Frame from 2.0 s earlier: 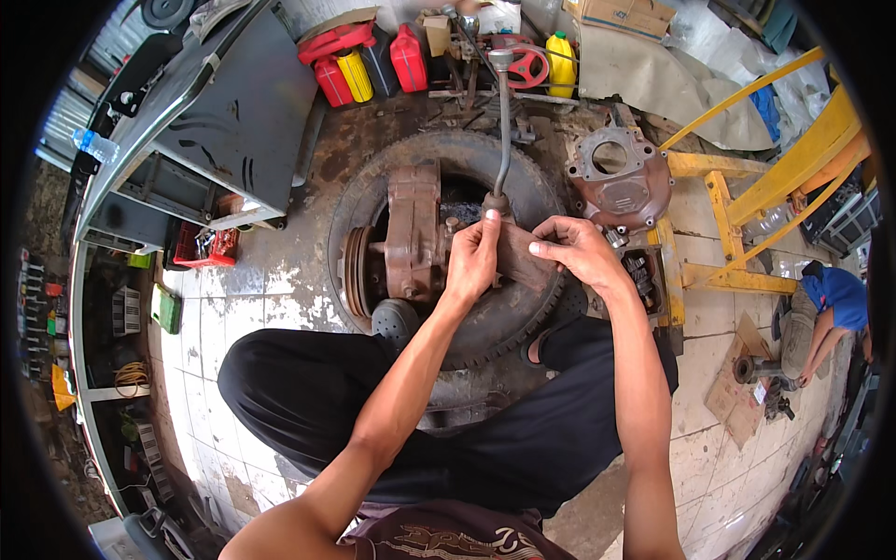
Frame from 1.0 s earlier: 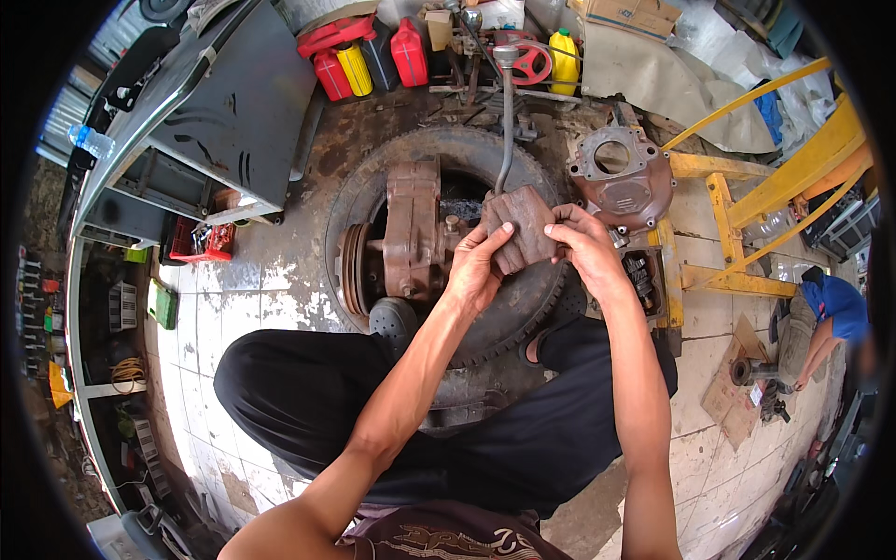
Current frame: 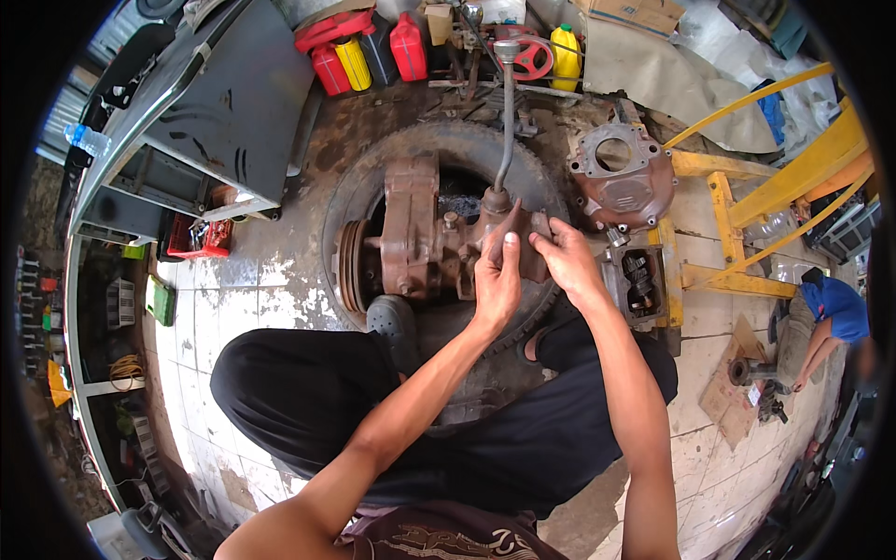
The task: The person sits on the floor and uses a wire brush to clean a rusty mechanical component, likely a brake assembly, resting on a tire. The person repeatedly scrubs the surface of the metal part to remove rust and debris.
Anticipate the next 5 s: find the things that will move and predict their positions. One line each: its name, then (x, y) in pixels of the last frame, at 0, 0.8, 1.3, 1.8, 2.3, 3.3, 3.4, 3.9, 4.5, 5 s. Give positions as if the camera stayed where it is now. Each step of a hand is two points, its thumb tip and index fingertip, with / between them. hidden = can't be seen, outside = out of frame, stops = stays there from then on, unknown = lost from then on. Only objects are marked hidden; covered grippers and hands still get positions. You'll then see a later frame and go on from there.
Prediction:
brown sandpaper sheet: (515, 238) (457, 243) (457, 222) (463, 227) (461, 229) (467, 226) (463, 219) (463, 226) (462, 222) (465, 238)
left hand: (514, 240)/(514, 218) (508, 259)/(476, 232) (516, 229)/(470, 217) (517, 237)/(470, 212) (516, 246)/(474, 219) (524, 243)/(473, 219) (522, 236)/(471, 216) (520, 247)/(468, 216) (520, 243)/(469, 224) (524, 262)/(474, 219)
right hand: (530, 235)/(526, 229) (512, 290)/(519, 263) (503, 318)/(504, 284) (502, 326)/(503, 289) (504, 321)/(505, 283) (511, 331)/(512, 290) stops

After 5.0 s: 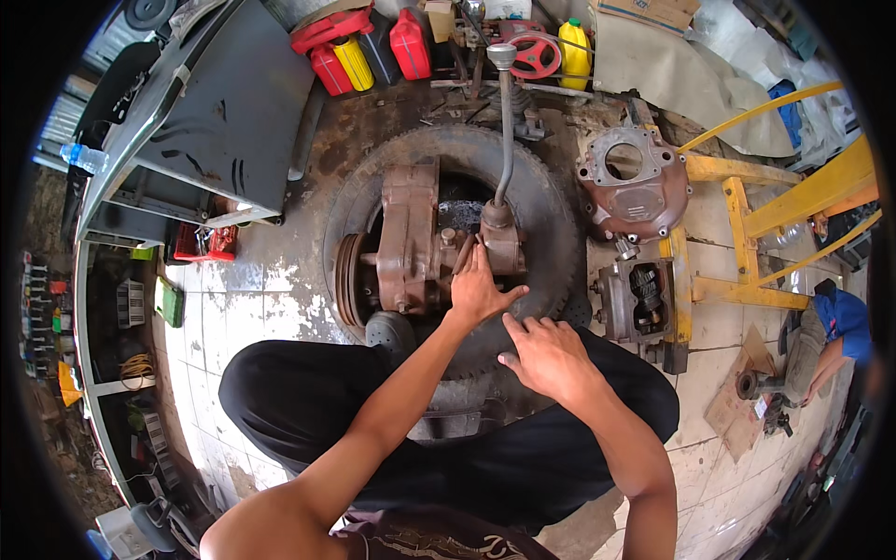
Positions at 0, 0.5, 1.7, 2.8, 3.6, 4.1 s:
brown sandpaper sheet: (465, 253) (465, 240) (476, 230) (470, 246) (469, 236) (472, 259)
left hand: (526, 279)/(475, 232) (531, 261)/(471, 227) (507, 224)/(489, 215) (522, 247)/(483, 231) (522, 234)/(481, 232) (528, 254)/(480, 235)
right hand: (505, 357)/(512, 316) (502, 357)/(507, 315) (520, 225)/(534, 231) (524, 229)/(523, 238) stops

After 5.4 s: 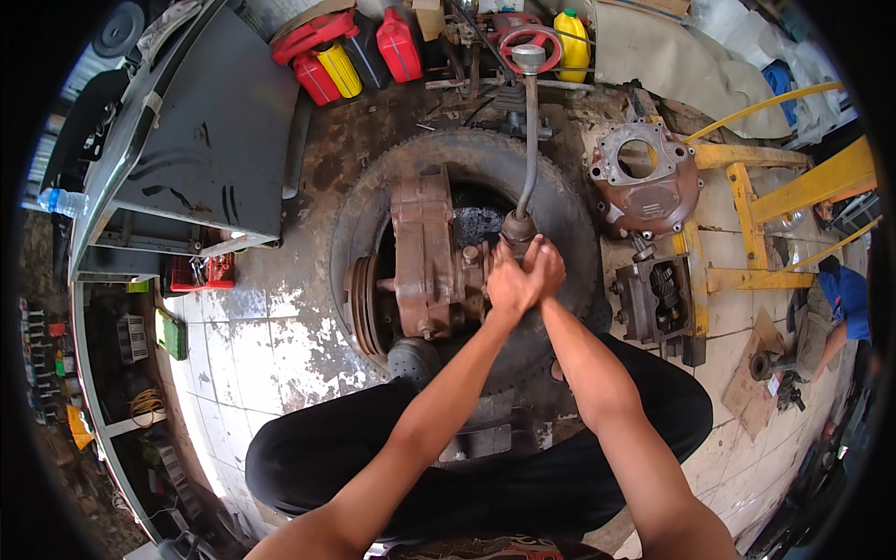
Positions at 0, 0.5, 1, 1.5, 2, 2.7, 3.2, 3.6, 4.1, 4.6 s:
left hand: (546, 251)/(499, 240) (557, 277)/(501, 252) (550, 266)/(495, 247) (546, 253)/(501, 241) (553, 271)/(502, 254) (552, 268)/(501, 249) (549, 257)/(504, 242) (552, 263)/(507, 246) (552, 253)/(504, 245) (550, 250)/(504, 245)

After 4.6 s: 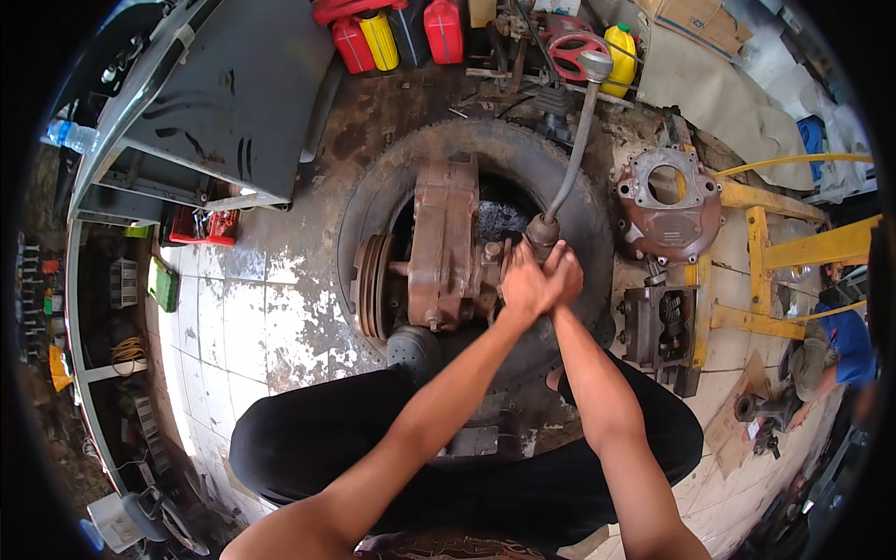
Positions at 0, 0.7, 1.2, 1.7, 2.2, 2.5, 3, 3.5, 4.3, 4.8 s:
brown sandpaper sheet: (507, 258) (510, 252) (507, 264) (513, 274) (510, 252) (513, 253) (510, 277) (510, 255) (509, 261) (506, 271)
left hand: (571, 261)/(524, 247) (571, 259)/(521, 240) (572, 258)/(521, 239) (574, 279)/(523, 250) (571, 265)/(519, 239) (572, 262)/(522, 247) (574, 275)/(524, 250) (571, 260)/(519, 238) (569, 265)/(519, 250) (572, 281)/(525, 255)

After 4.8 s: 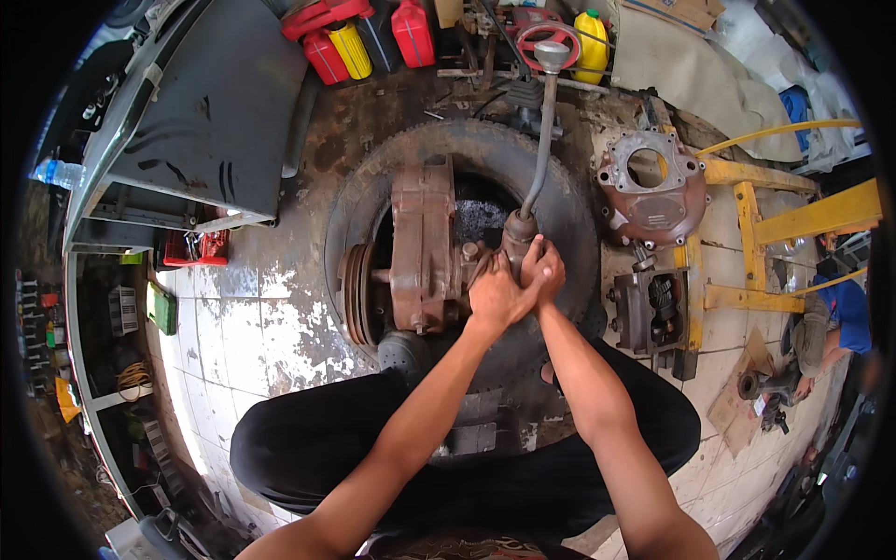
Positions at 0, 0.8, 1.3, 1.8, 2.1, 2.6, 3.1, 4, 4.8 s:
brown sandpaper sheet: (482, 269) (483, 249) (484, 259) (484, 271) (486, 275) (486, 242) (484, 258) (491, 266) (478, 282)
left hand: (549, 272)/(500, 250) (541, 244)/(492, 237) (541, 255)/(496, 241) (547, 261)/(500, 241) (551, 262)/(503, 244) (546, 250)/(496, 236) (552, 252)/(499, 239) (547, 261)/(493, 239) (518, 295)/(508, 269)
right hand: (537, 235)/(538, 241) (531, 235)/(534, 244) (532, 235)/(532, 243) (536, 235)/(537, 243) (536, 236)/(538, 240) (533, 235)/(534, 245) (533, 233)/(537, 246) (532, 232)/(533, 241) (532, 254)/(548, 245)

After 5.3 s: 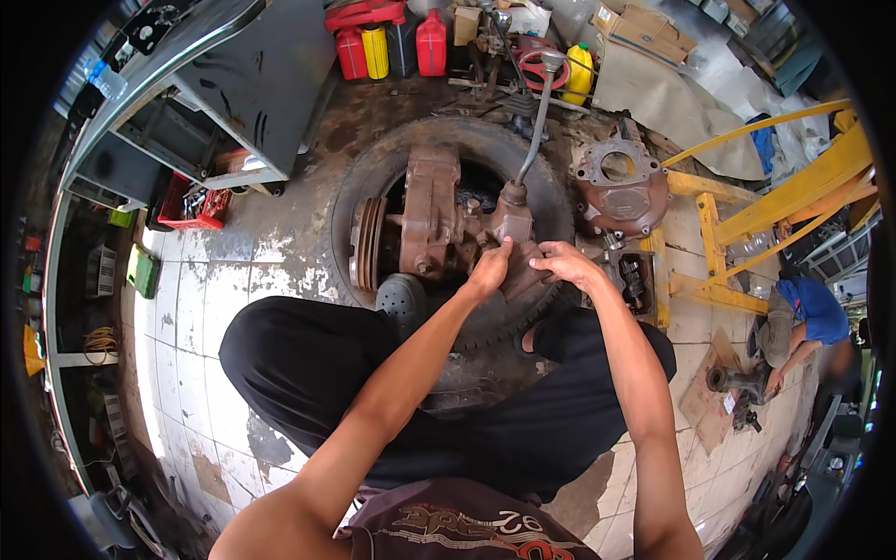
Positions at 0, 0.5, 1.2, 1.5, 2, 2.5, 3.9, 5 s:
brown sandpaper sheet: (521, 269) (528, 251) (522, 245) (522, 250) (523, 261) (503, 251) (478, 206) (501, 219)
left hand: (504, 235)/(514, 250) (512, 242)/(520, 242) (510, 241)/(514, 233) (509, 243)/(515, 233) (487, 248)/(513, 258) (526, 267)/(516, 248) (504, 222)/(488, 221) (516, 233)/(495, 214)
right hand: (527, 257)/(525, 251) (545, 245)/(542, 240) (542, 252)/(539, 227) (536, 247)/(531, 238) (536, 247)/(532, 245) (522, 247)/(517, 249) (473, 278)/(513, 232) (487, 277)/(490, 244)

